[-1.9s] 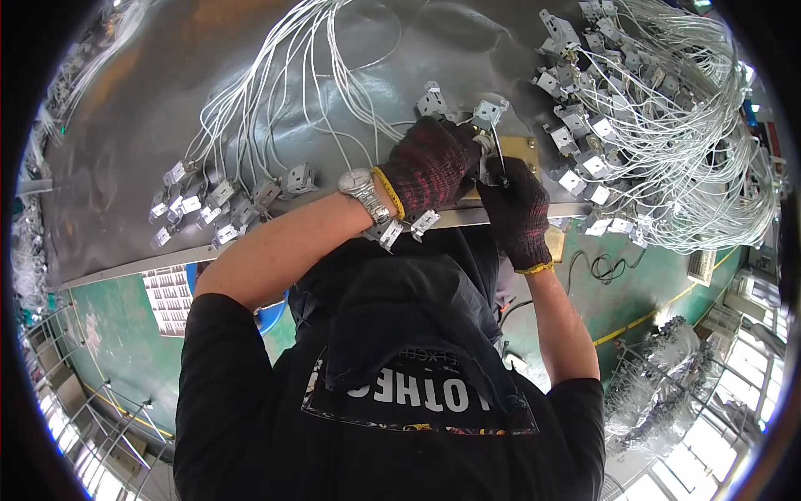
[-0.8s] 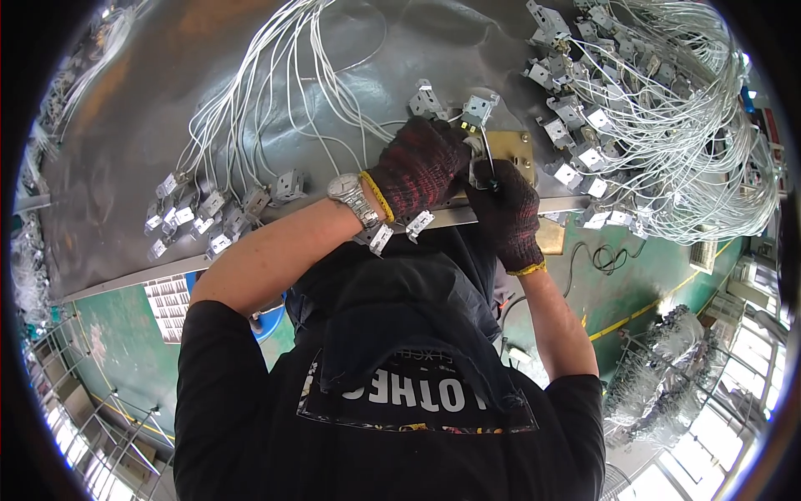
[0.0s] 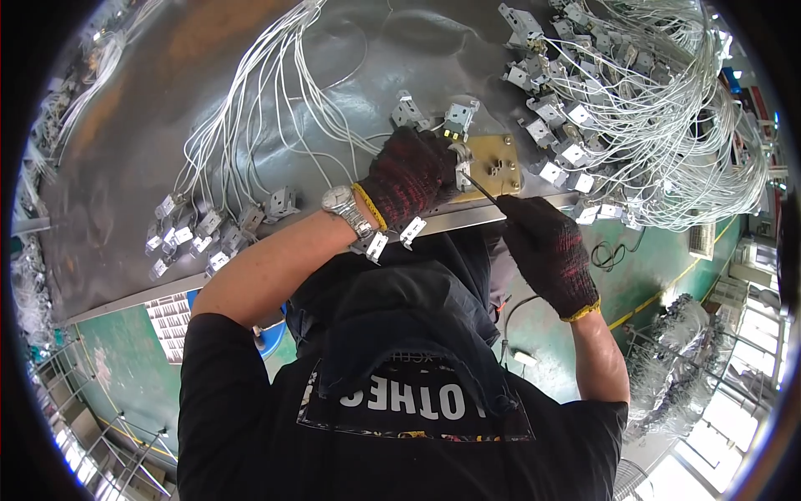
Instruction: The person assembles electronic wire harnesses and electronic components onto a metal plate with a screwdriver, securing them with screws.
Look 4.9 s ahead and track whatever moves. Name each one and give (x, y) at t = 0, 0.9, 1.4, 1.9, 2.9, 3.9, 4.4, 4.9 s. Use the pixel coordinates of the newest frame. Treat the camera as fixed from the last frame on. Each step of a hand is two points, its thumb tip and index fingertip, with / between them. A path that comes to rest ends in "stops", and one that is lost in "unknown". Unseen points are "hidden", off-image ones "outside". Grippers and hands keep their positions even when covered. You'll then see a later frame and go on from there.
screwdriver: (496, 202) (489, 200) (489, 201) (488, 195) (444, 117) (488, 139) (487, 136) (479, 153)
bundle of white wires with metal brackets: (273, 103) (275, 91) (272, 77) (275, 80) (247, 83) (254, 109) (256, 102) (261, 98)
left hand: (452, 178)/(456, 156) (452, 182)/(449, 165) (456, 178)/(455, 163) (456, 184)/(453, 162) (394, 217)/(391, 205) (434, 193)/(431, 161) (429, 203)/(439, 147) (436, 204)/(443, 151)
right hand: (515, 226)/(505, 199) (508, 227)/(496, 207) (506, 230)/(495, 207) (503, 224)/(495, 200) (446, 146)/(442, 121) (471, 174)/(467, 162) (462, 173)/(467, 163) (463, 180)/(468, 172)

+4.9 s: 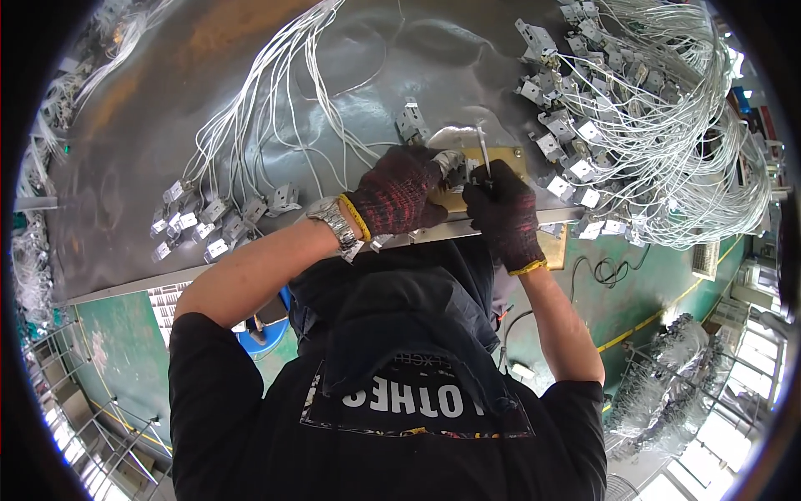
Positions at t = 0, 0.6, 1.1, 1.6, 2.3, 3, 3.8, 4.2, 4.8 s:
screwdriver: (487, 163) (497, 183) (496, 210) (492, 202) (495, 208) (496, 206) (462, 122) (411, 118) (448, 140)
bundle of white wires with metal brackets: (278, 98) (276, 97) (278, 93) (275, 87) (284, 75) (292, 66) (277, 87) (281, 77) (290, 79)
left hand: (443, 211)/(452, 159) (457, 197)/(458, 170) (457, 194)/(461, 171) (460, 190)/(464, 170) (461, 194)/(468, 171) (464, 193)/(465, 174) (457, 238)/(436, 196) (437, 238)/(427, 209) (434, 231)/(436, 210)
right hand: (470, 189)/(476, 181) (497, 227)/(493, 194) (511, 233)/(507, 206) (512, 232)/(501, 212) (513, 232)/(501, 214) (505, 232)/(498, 210) (457, 153)/(451, 129) (411, 145)/(415, 105) (435, 169)/(441, 132)

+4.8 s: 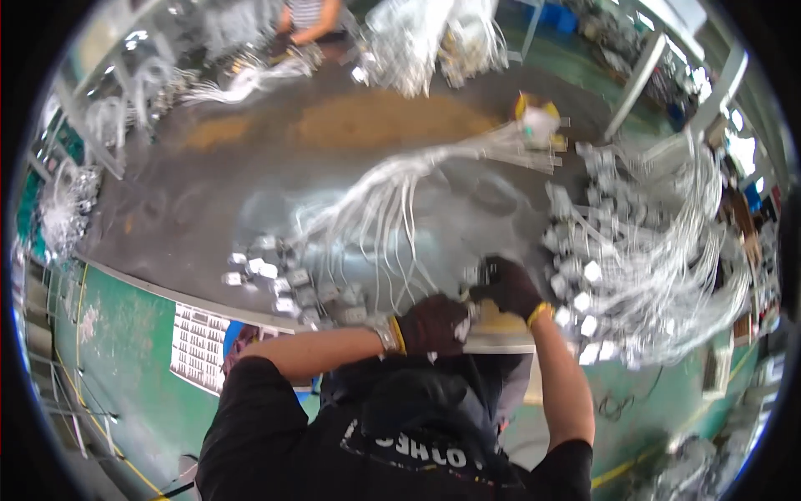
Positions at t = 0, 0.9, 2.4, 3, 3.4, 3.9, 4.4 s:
screwdriver: (484, 271) (505, 265) (500, 297) (518, 301) (513, 327) stops
bundle of white wires with metal brackets: (382, 194) (383, 201) (384, 197) (384, 200) (378, 201) (371, 206) (381, 198)
left hand: (462, 337)/(466, 322) (462, 345)/(455, 316) (481, 316)/(479, 298) (483, 317)/(485, 301) (486, 315)/(495, 298) stops
right hand: (472, 291)/(480, 264) (488, 292)/(493, 285) (488, 315)/(495, 300) (508, 332)/(517, 304) (523, 353)/(521, 330) (519, 353)/(516, 336) (515, 347)/(513, 332)

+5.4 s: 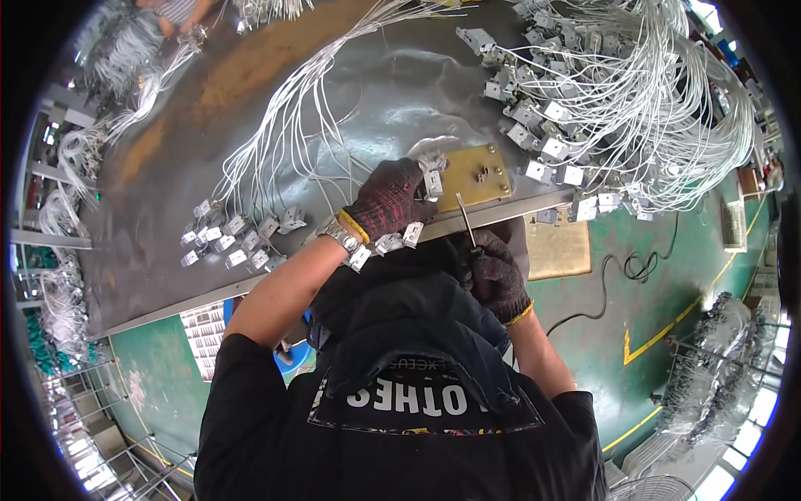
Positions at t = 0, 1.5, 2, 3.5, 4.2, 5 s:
screwdriver: (471, 233) (460, 233) (458, 235) (430, 178) (435, 166) (434, 164)
bundle of white wires with metal brackets: (294, 119) (316, 112) (318, 88) (339, 20) (381, 38) (419, 38)
left hand: (427, 207)/(433, 172) (332, 111)/(302, 86) (315, 80)/(306, 67) outside (384, 40)/(375, 20) (445, 19)/(414, 10)
right hand: (483, 267)/(469, 241) (478, 248)/(456, 246) (475, 252)/(455, 248) (437, 191)/(425, 186) (431, 176)/(426, 170) (432, 177)/(429, 170)

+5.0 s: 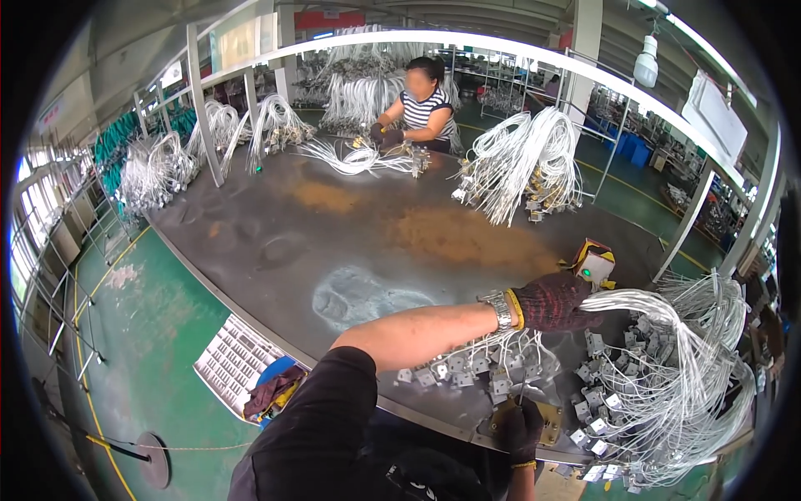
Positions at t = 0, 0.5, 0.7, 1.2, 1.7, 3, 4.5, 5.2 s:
screwdriver: (521, 401) (523, 401) (526, 402) (525, 403) hidden (580, 424) (690, 369) (665, 361)
bundle of white wires with metal brackets: (561, 304) (531, 289) (530, 298) (536, 315) (556, 293) (668, 392) (663, 359) (600, 352)
left hand: (594, 327)/(582, 307) (562, 305)/(554, 280) (559, 321)/(556, 293) (553, 338)/(552, 316) (548, 299)/(539, 269) (481, 362)/(485, 334) (498, 369)/(506, 339) (611, 390)/(606, 343)
right hand: (515, 409)/(514, 403) (517, 410)/(518, 403) (517, 411)/(518, 404) (518, 409)/(520, 402) (542, 406)/(545, 395) (568, 433)/(575, 423) (673, 377)/(682, 355) (640, 377)/(650, 343)

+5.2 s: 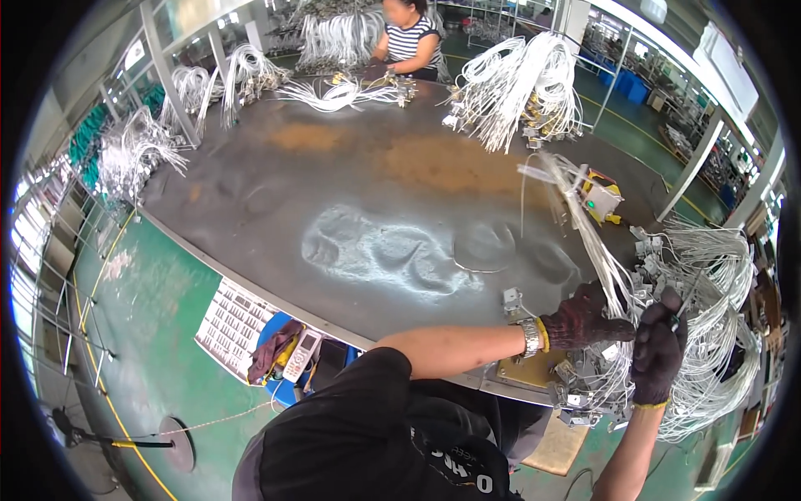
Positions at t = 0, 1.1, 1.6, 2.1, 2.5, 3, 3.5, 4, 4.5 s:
screwdriver: (680, 313) (636, 348) (692, 307) (660, 294) (670, 325) (590, 368) (594, 354) (601, 353) (592, 356)
bundle of white wires with metal brackets: (611, 294) (595, 281) (528, 239) (535, 233) (514, 223) (499, 211) (529, 248) (530, 265) (576, 285)
left hand: (622, 337)/(615, 284) (605, 259)/(621, 258) (535, 195)/(557, 199) (534, 194)/(546, 183) (517, 187)/(527, 180) (501, 164)/(511, 158) (543, 215)/(551, 193) (540, 212)/(539, 232) (601, 219)/(600, 245)
right hand: (655, 328)/(665, 290) (622, 347)/(623, 339) (671, 302)/(673, 301) (644, 292)/(647, 290) (655, 326)/(666, 321) (587, 386)/(592, 365) (579, 367)/(585, 355) (584, 368)/(591, 360) (571, 372)/(579, 368)

